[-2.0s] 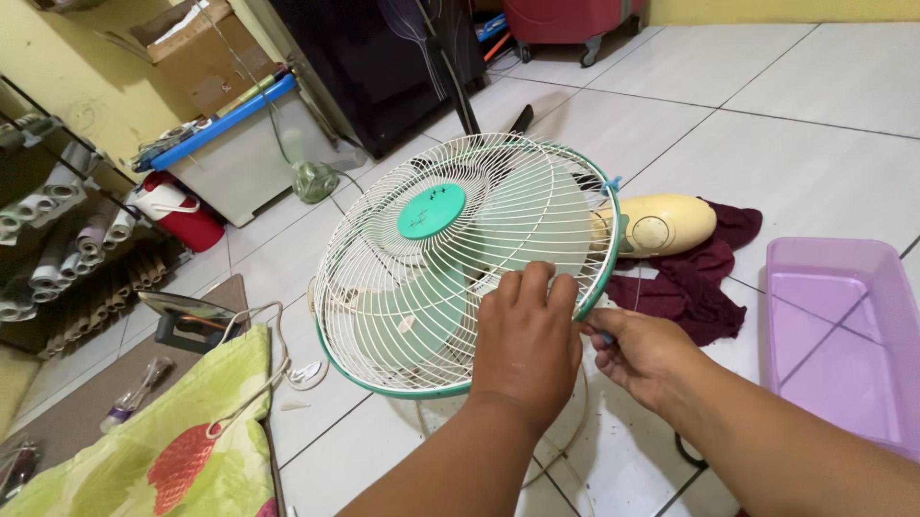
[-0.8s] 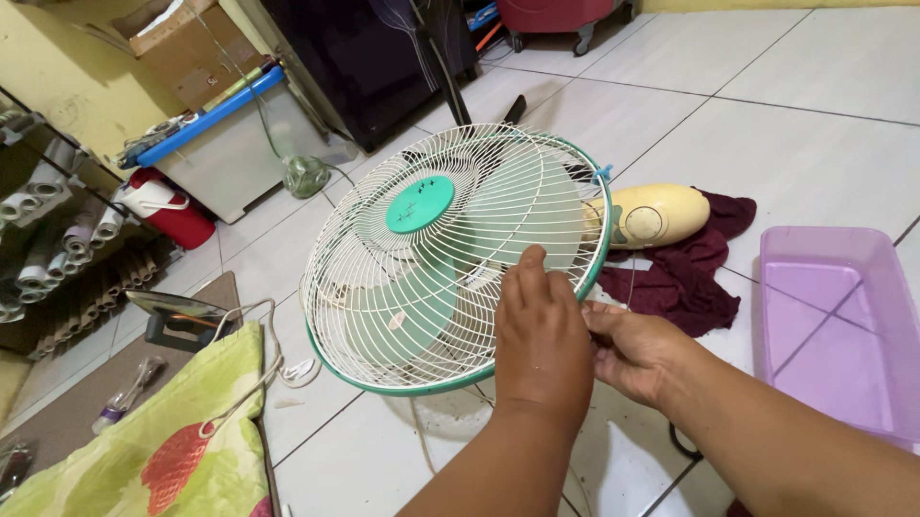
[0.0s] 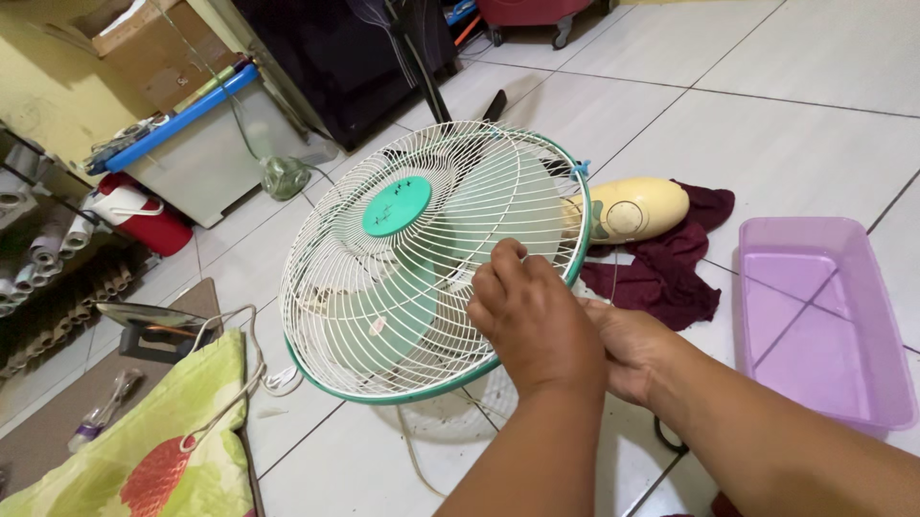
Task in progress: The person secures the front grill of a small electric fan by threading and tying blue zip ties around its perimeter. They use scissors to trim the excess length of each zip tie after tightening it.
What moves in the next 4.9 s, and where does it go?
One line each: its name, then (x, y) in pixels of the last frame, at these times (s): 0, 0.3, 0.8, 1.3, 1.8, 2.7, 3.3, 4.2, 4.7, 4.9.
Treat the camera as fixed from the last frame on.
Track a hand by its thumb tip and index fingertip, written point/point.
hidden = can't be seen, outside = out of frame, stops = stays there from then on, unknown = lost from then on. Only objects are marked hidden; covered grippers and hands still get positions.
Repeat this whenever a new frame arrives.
small white and green electric fan: (454, 254) (454, 254) (447, 250) (445, 234) (433, 231) (431, 232) (426, 230) (423, 236) (416, 248) (412, 252)
short blue zip tie: hidden hidden hidden (510, 256) (487, 248) (499, 239) (499, 224) (457, 239) (466, 232) (461, 232)
left hand: (556, 302)/(540, 279) (550, 298)/(534, 268) (534, 275)/(522, 260) (485, 225)/(480, 219) (456, 220)/(450, 218) (443, 222)/(439, 215) (432, 234)/(434, 218) (452, 245)/(443, 238) (460, 239)/(453, 243) (458, 243)/(451, 242)
right hand: (562, 307)/(546, 301) (562, 312)/(553, 324) (554, 302)/(547, 305) (518, 260)/(514, 264) (494, 254)/(490, 258) (514, 250)/(512, 251) (516, 232)/(516, 234) (492, 238)/(495, 234) (497, 227)/(494, 226) (490, 231)/(486, 232)

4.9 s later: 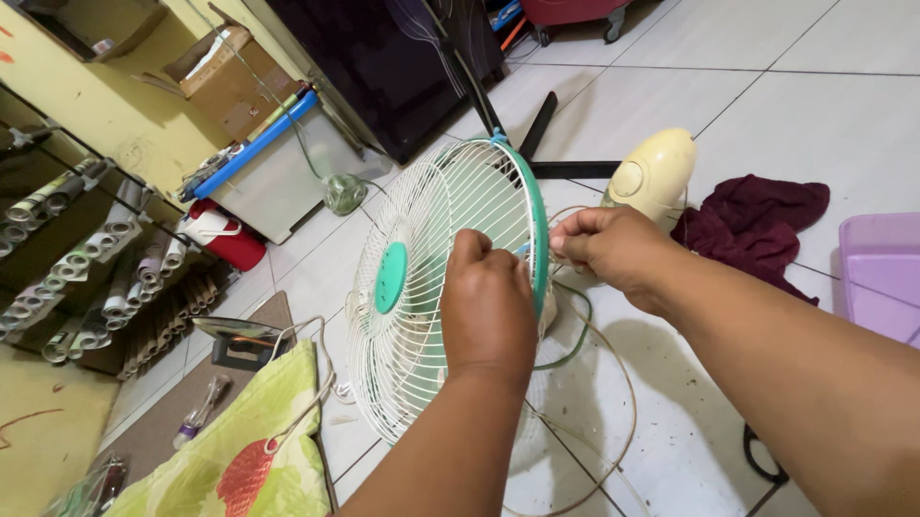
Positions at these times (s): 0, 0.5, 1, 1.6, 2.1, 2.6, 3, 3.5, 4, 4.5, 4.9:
small white and green electric fan: (474, 273) (458, 294) (452, 301) (452, 300) (459, 300) (462, 302) (465, 303) (464, 300) (467, 298) (463, 297) (460, 289)
short blue zip tie: (525, 250) (500, 252) (494, 253) hidden hidden (524, 216) (528, 218) (505, 231) (514, 229) (524, 231) (526, 234)
left hand: (524, 264)/(516, 263) (498, 277)/(495, 275) (481, 281)/(472, 255) (477, 256)/(483, 242) (496, 229)/(489, 222) (511, 217)/(506, 209) (515, 230)/(491, 213) (513, 251)/(504, 205) (519, 247)/(518, 218) (526, 249)/(523, 214) (530, 244)/(526, 211)
right hand: (555, 246)/(550, 247) (523, 242)/(523, 243) (510, 241)/(510, 242) (511, 236)/(506, 239) (520, 222)/(516, 224) (522, 224)/(518, 220) (513, 233)/(518, 224) (515, 227)/(518, 225) (525, 225)/(530, 225) (536, 228)/(537, 219) (534, 226)/(529, 219)

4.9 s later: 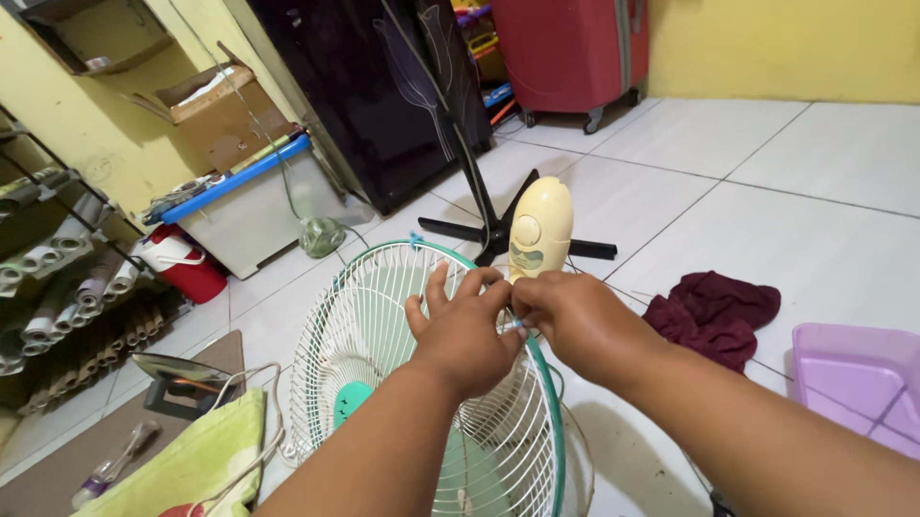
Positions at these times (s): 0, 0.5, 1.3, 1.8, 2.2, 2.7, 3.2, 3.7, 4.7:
small white and green electric fan: (448, 376) (435, 364) (423, 365) (421, 363) (423, 365) (422, 364) (432, 370) stops
short blue zip tie: (519, 327) (526, 321) (525, 319) (524, 316) (527, 313) (529, 309) (528, 311) hidden hidden
left hand: (521, 337)/(520, 303) (529, 332)/(524, 304) (526, 331)/(523, 295) (523, 333)/(523, 300) (523, 324)/(524, 301) (516, 320)/(519, 303) (504, 311)/(516, 303) (531, 309)/(514, 302) (514, 299)/(505, 287)
right hand: (528, 322)/(524, 314) (545, 314)/(537, 316) (533, 320)/(522, 307) (536, 320)/(537, 316) (538, 318)/(536, 339) (536, 324)/(537, 321) (527, 298)/(529, 314) (523, 294)/(524, 305) (527, 302)/(519, 311)

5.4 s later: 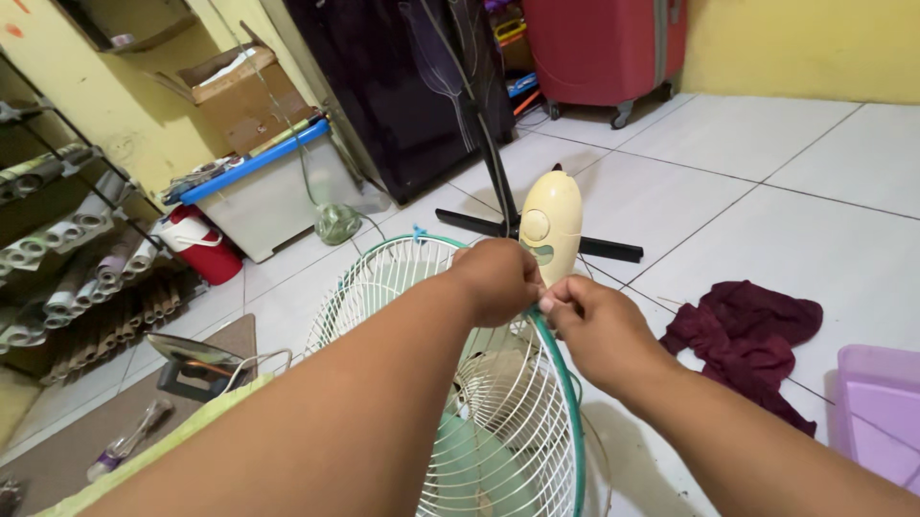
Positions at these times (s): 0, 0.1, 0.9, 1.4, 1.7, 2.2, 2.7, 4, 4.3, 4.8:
small white and green electric fan: (460, 373) (458, 372) (451, 371) (459, 366) (459, 365) (459, 365) (454, 363) (457, 369) (453, 389) (433, 394)
short blue zip tie: (536, 307) (534, 304) (528, 309) (551, 320) (558, 320) (550, 328) (550, 326) (559, 330) stops
left hand: (538, 300)/(527, 298) (527, 283)/(531, 287) (511, 286)/(500, 268) (530, 296)/(522, 276) (533, 300)/(524, 277) (534, 304)/(525, 280) (527, 304)/(519, 282) (466, 312)/(431, 275) (379, 444)/(340, 433) outside
right hand: (544, 303)/(544, 312) (541, 307)/(539, 316) (537, 307)/(539, 301) (561, 309)/(566, 324) (572, 329)/(555, 297) (554, 325)/(565, 318) (575, 314)/(569, 338) (556, 344)/(569, 357) (538, 354)/(547, 301) (382, 458)/(362, 421)

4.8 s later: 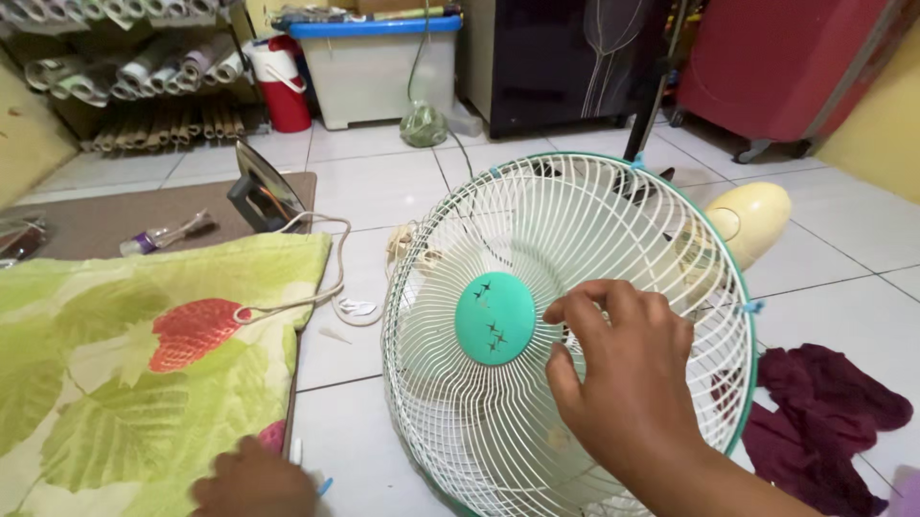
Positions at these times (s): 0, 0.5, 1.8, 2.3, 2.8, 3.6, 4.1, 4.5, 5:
small white and green electric fan: (569, 323) (554, 325) (641, 315) stops
long blue zip tie: (322, 490) (287, 516) (631, 179) (686, 280) (638, 241) (642, 188) (655, 181) (672, 177) (682, 171)
black-handled scissors: (774, 511) (774, 511) (774, 511) hidden hidden outside outside outside outside
left hand: (282, 469)/(248, 456) (254, 469)/(229, 471) (652, 206)/(655, 195) (719, 210)/(732, 215) (666, 173)/(676, 154) (659, 138)/(650, 125) (686, 154)/(693, 168) (705, 152)/(705, 165) (708, 157)/(700, 167)
right hand: (559, 356)/(553, 314) (541, 365)/(535, 333) (803, 496)/(798, 500) unknown

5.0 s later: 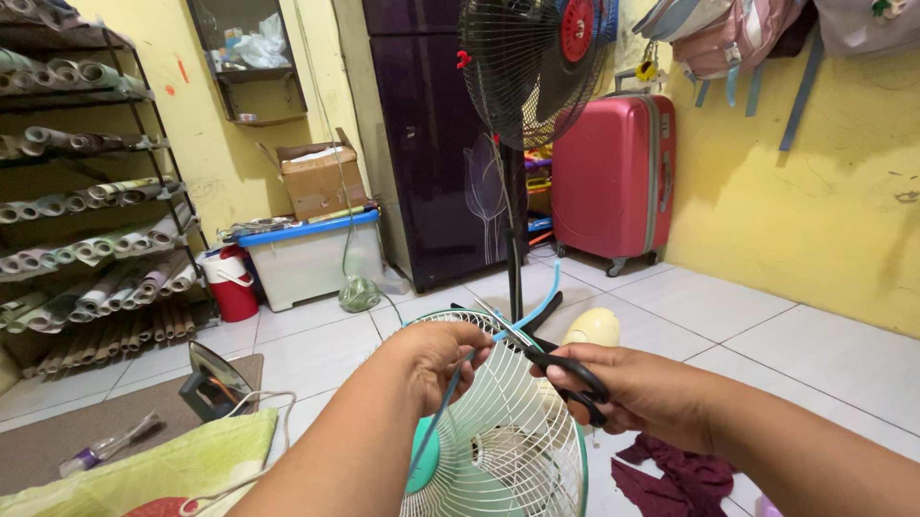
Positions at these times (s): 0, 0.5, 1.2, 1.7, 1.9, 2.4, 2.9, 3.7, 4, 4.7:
long blue zip tie: (482, 346) (480, 352) (467, 368) (471, 364) (473, 362) (476, 363) (477, 365) (471, 358) (474, 356) (496, 357)
black-handled scissors: (545, 360) (546, 356) (545, 351) (542, 355) (544, 361) (544, 362) (543, 359) (534, 355) (528, 348) (572, 354)
left hand: (485, 340)/(483, 345) (471, 327)/(490, 341) (475, 327)/(486, 336) (484, 348)/(496, 334) (482, 354)/(496, 339) (483, 356)/(497, 340) (487, 349)/(499, 342) (491, 320)/(492, 341) (495, 318)/(497, 330) (520, 327)/(516, 338)
right hand: (550, 365)/(545, 382) (556, 362)/(549, 381) (552, 354)/(543, 374) (549, 360)/(537, 374) (550, 367)/(539, 379) (551, 369)/(532, 377) (549, 364)/(540, 378) (538, 354)/(529, 375) (548, 344)/(520, 369) (599, 353)/(558, 380)

